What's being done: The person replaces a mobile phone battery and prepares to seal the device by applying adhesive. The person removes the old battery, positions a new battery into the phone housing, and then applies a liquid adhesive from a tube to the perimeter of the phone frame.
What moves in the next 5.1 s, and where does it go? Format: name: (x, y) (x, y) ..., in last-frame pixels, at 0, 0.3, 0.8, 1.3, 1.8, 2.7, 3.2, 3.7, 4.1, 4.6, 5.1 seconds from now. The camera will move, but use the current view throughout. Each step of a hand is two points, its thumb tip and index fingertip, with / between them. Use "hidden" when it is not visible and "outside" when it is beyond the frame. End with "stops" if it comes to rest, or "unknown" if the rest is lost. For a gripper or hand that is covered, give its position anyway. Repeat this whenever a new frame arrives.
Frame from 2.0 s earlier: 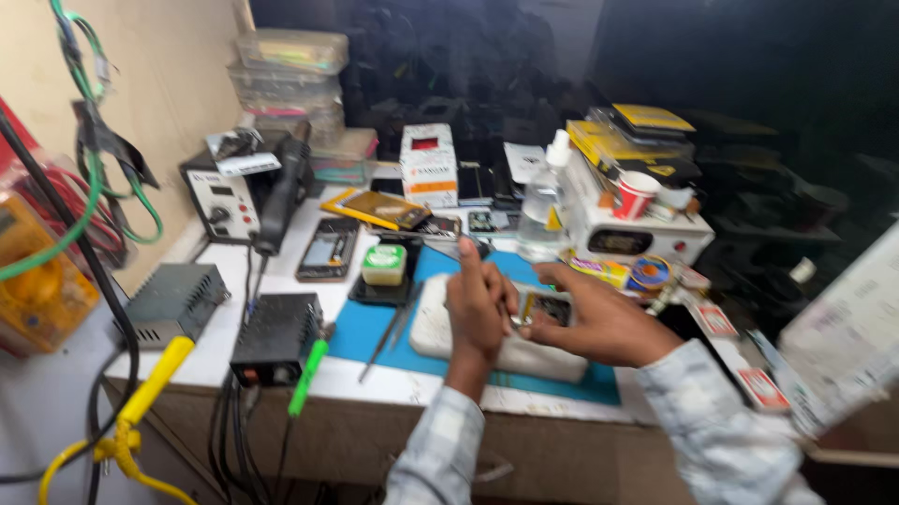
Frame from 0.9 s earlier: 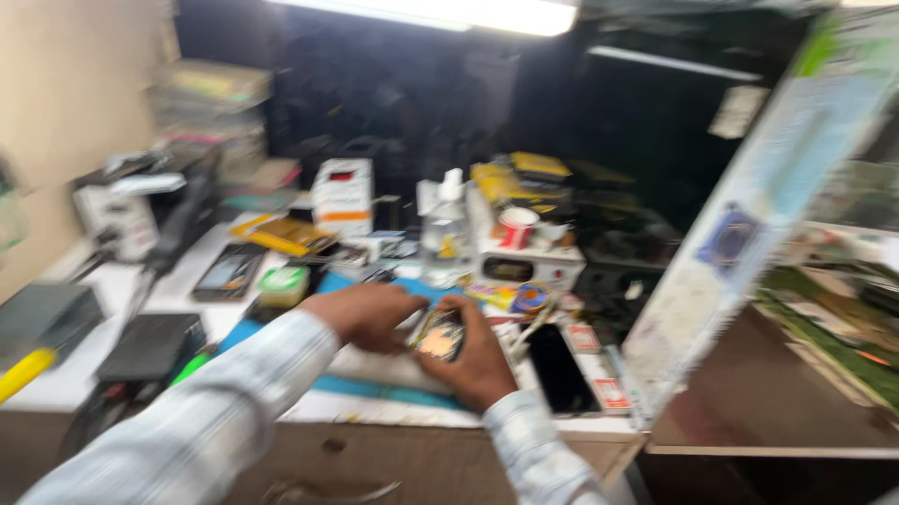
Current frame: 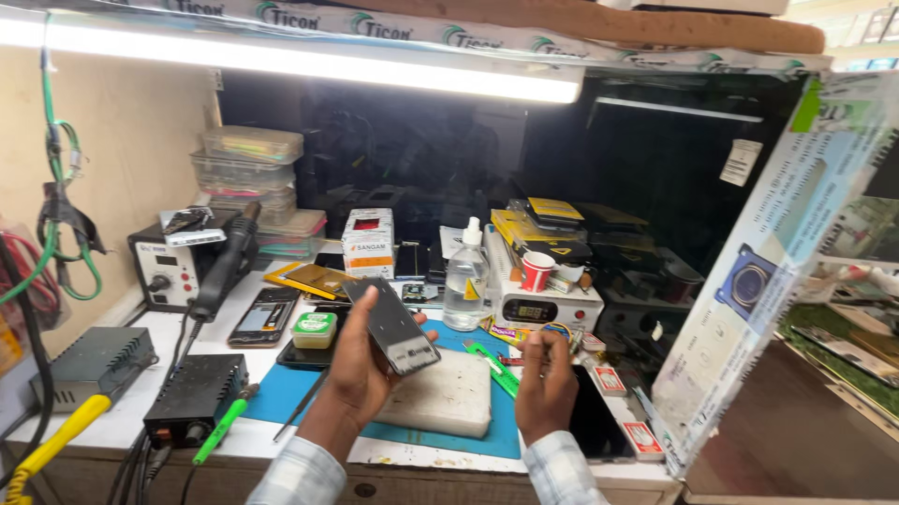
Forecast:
dark gray phone frame: (392, 325) (404, 346) (401, 349) (410, 350) (417, 362) (418, 369) (414, 368) stops
yellow T7000 adhesive tube: (511, 335) (511, 335) (511, 335) (508, 326) (446, 341) (445, 349) (443, 346) (437, 345) stops
small blue tube cap: hidden hidden hidden hidden (491, 341) (489, 341) (489, 341) (487, 340) (484, 341) (486, 338) (515, 330)
left hand: (369, 292)/(397, 299) (409, 331)/(421, 332) (410, 339)/(408, 329) (415, 343)/(351, 303) (401, 320)/(432, 341) (402, 325)/(429, 354) (411, 339)/(430, 354) (405, 337)/(425, 355) stops
right hand: (533, 338)/(530, 342) (567, 332)/(552, 339) (515, 340)/(516, 329) (518, 345)/(525, 322) (460, 362)/(457, 331) (487, 339)/(485, 361) (494, 334)/(490, 361) (500, 335)/(489, 325) (487, 338)/(482, 341) (490, 341)/(487, 337) (517, 332)/(518, 324)

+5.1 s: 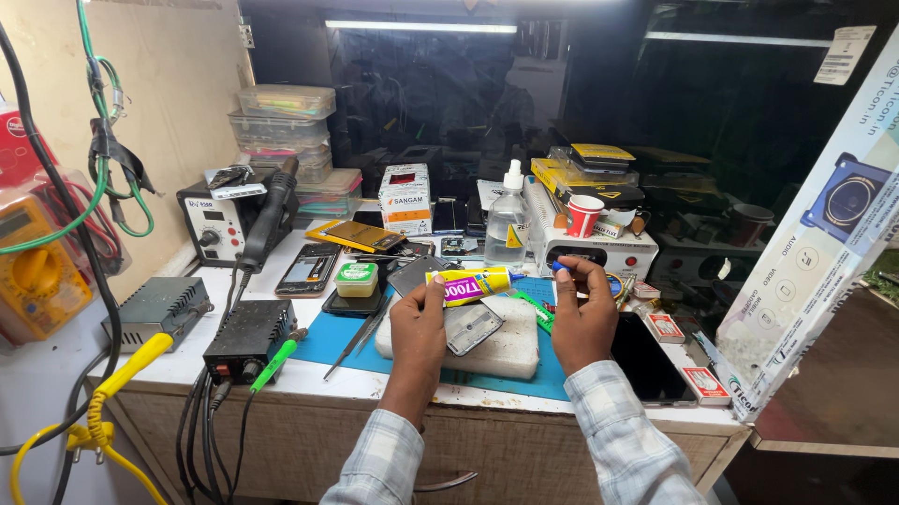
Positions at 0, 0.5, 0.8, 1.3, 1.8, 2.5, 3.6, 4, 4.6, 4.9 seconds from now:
small blue tube cap: (558, 268) (556, 338) (544, 351) stops
right hand: (560, 270)/(560, 263) (558, 334)/(563, 321) (546, 332)/(549, 321) (532, 287)/(533, 280) (533, 296)/(536, 293) (558, 286)/(559, 294) (531, 290)/(533, 294) stops

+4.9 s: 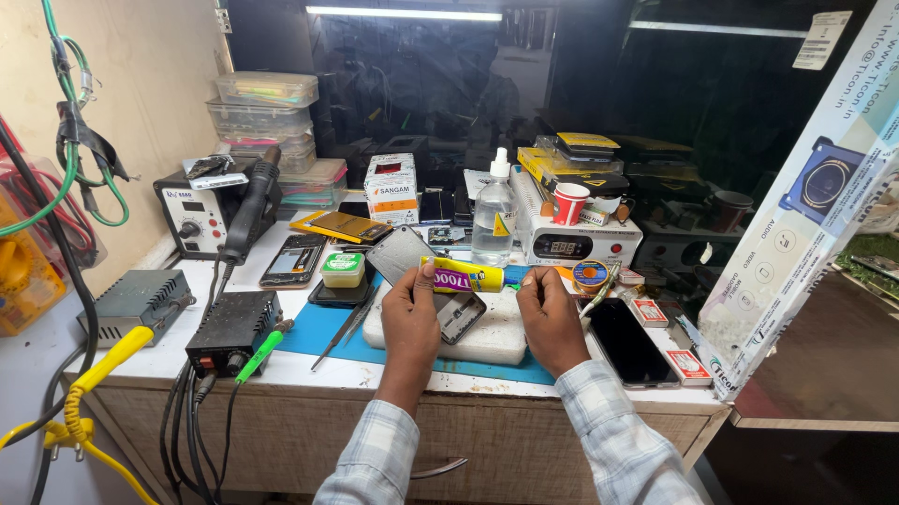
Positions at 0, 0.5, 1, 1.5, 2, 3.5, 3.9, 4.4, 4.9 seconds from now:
left hand: (428, 263)/(449, 283) (425, 263)/(447, 280) (420, 263)/(444, 277) (429, 267)/(453, 278) (438, 270)/(461, 280) stops
right hand: (524, 280)/(526, 288) (541, 277)/(538, 286) (564, 271)/(554, 295) (507, 290)/(506, 281) (499, 299)/(501, 280) (528, 278)/(532, 271) (531, 280)/(533, 280) (546, 279)/(549, 280) (541, 265)/(536, 281)

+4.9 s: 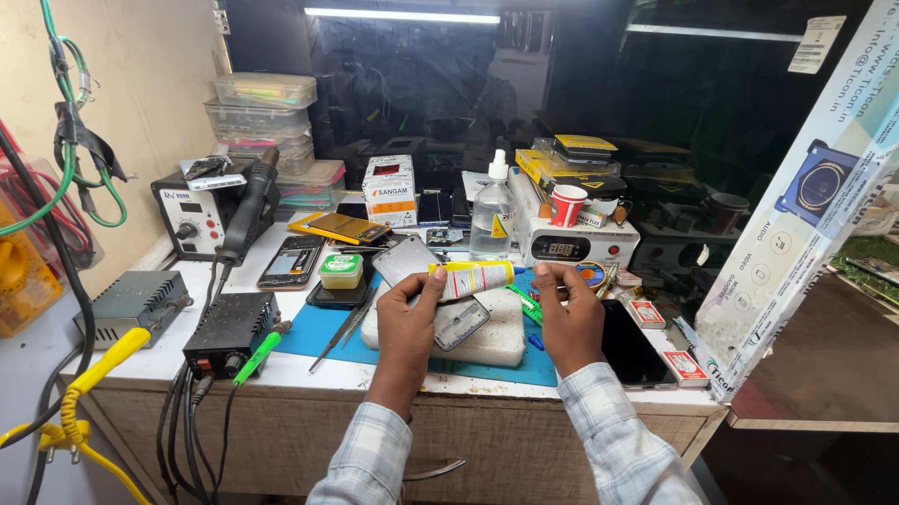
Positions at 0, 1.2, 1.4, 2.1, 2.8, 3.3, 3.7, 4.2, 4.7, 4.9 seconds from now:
dark gray phone frame: (431, 293) (446, 303) (451, 306) (452, 305) (454, 306) (455, 305) (460, 303) (468, 309) (467, 309) (453, 303)
yellow T7000 adhesive tube: (475, 278) (493, 302) (494, 304) (512, 291) (517, 320) (498, 340) (492, 339) (498, 347) (509, 322) (533, 292)
left hand: (440, 270)/(452, 282) (471, 289)/(474, 304) (478, 294)/(479, 308) (460, 275)/(476, 303) (479, 286)/(480, 303) (491, 309)/(484, 307) (488, 309)/(486, 304) (497, 320)/(491, 313) (486, 291)/(495, 295) (458, 280)/(471, 285)
right hand: (540, 265)/(535, 282) (470, 327)/(493, 275) (473, 326)/(487, 278) (491, 302)/(508, 258) (530, 284)/(518, 286) (512, 305)/(496, 295) (512, 308)/(497, 302) (524, 299)/(496, 304) (523, 309)/(510, 289) (550, 293)/(539, 268)

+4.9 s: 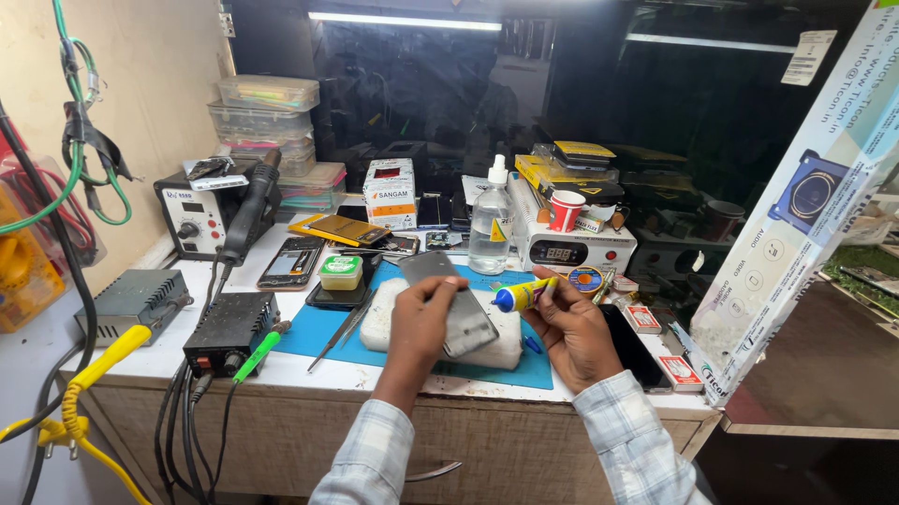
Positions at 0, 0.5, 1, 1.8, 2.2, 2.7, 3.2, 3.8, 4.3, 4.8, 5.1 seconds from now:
dark gray phone frame: (448, 304) (431, 292) (432, 294) (431, 272) (446, 274) stops
yellow T7000 adhesive tube: (527, 295) (543, 282) (536, 280) (539, 277) (504, 226) (453, 222) (448, 225) stops
left hand: (452, 282)/(466, 287) (434, 279)/(379, 264) (434, 284)/(397, 266) (384, 241)/(424, 236) (409, 245)/(431, 241) (402, 242)/(431, 233) (406, 244)/(429, 236) stops
right hand: (544, 296)/(533, 271) (577, 276)/(550, 277) (553, 287)/(540, 280) (555, 286)/(537, 276) (519, 233)/(511, 218) (469, 233)/(465, 209) (468, 238)/(456, 210) stops

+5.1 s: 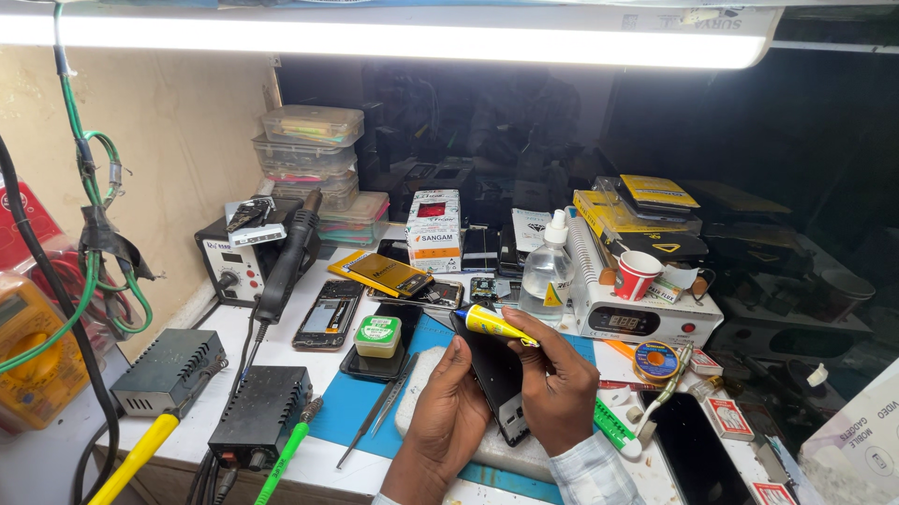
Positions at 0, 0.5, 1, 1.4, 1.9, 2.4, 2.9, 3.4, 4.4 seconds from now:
yellow T7000 adhesive tube: (497, 325) (498, 324) (498, 327) (530, 304) (512, 318) (512, 319) (512, 318) (510, 321) (506, 328)
left hand: (456, 336)/(484, 328) (456, 337)/(485, 330) (456, 338)/(484, 329) (435, 332)/(502, 333) (438, 326)/(506, 331) stops
right hand: (520, 339)/(512, 311) (522, 339)/(512, 311) (521, 342)/(513, 314) (549, 318)/(546, 293) (526, 333)/(523, 307) (526, 332)/(523, 305) (525, 334)/(523, 308) (526, 335)/(521, 310) (532, 343)/(517, 316)

